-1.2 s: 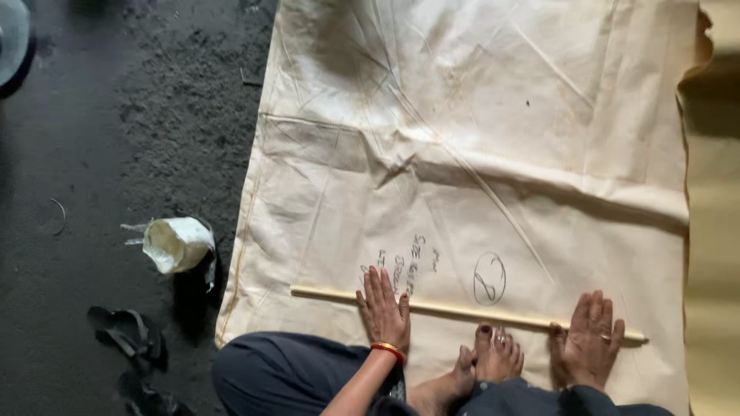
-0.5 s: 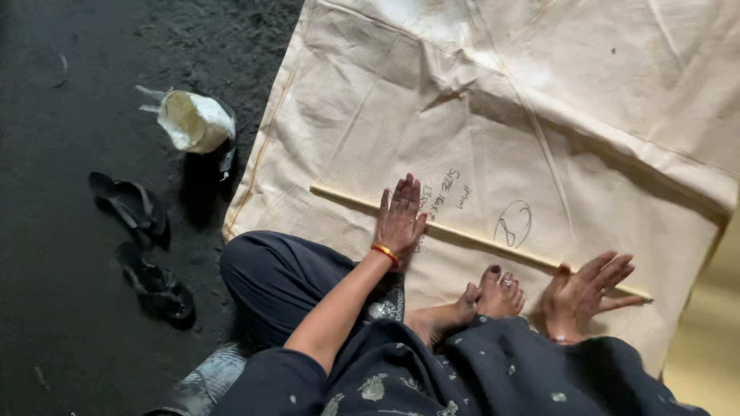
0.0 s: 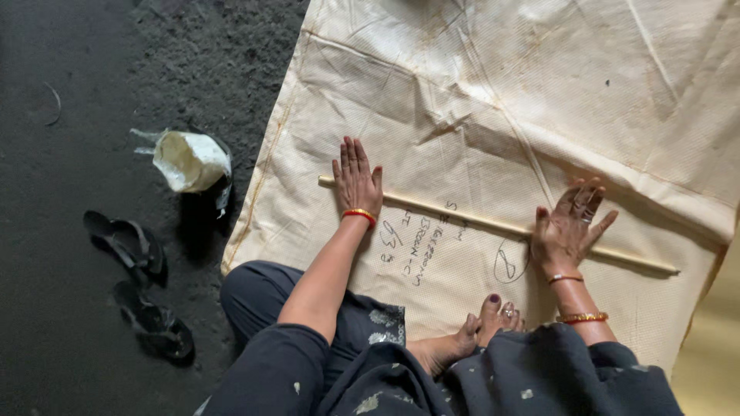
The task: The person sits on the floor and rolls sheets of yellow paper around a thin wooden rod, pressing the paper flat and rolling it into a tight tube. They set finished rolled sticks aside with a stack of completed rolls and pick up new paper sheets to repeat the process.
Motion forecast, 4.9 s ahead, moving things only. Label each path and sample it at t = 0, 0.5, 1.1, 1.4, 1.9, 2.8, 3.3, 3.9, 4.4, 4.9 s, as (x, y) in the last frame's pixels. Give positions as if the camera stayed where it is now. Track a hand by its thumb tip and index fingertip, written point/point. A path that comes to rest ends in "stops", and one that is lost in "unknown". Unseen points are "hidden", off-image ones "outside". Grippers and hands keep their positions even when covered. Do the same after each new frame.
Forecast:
rolled yellow paper tube: (497, 225) (470, 253) (729, 263) outside (522, 237) (625, 202) (364, 261) (457, 207) outside outside
thin metal rod: hidden hidden hidden hidden hidden hidden hidden (672, 216) (689, 222) (689, 222)
left hand: (381, 164)/(355, 140) (435, 251)/(421, 221) (602, 297)/(569, 275) (591, 272)/(575, 257) (464, 280)/(438, 265) (523, 303)/(487, 298) (483, 255)/(487, 272) (454, 198)/(462, 187) (594, 338)/(641, 334) (566, 300)/(589, 292)
right hand: (538, 208)/(583, 180) (551, 293)/(601, 286) outside outside unknown

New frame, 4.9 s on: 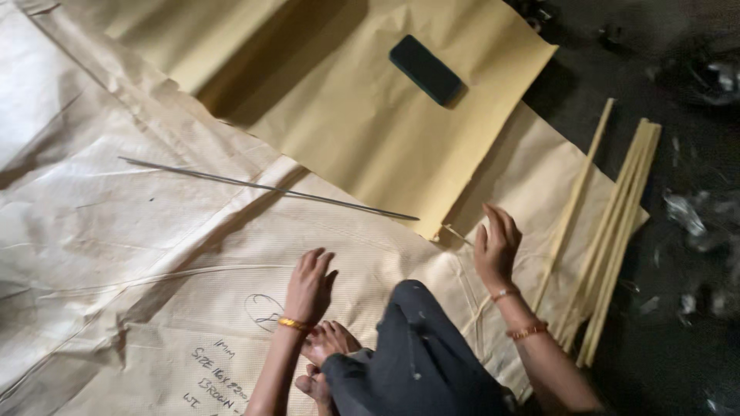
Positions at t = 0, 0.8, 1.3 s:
thin metal rod: (272, 190) (258, 219) (259, 223)
left hand: (335, 273)/(332, 254) (362, 262)/(356, 266) (366, 237)/(363, 238)
right hand: (482, 225)/(492, 206) (446, 241)/(446, 240) (435, 259)/(418, 241)

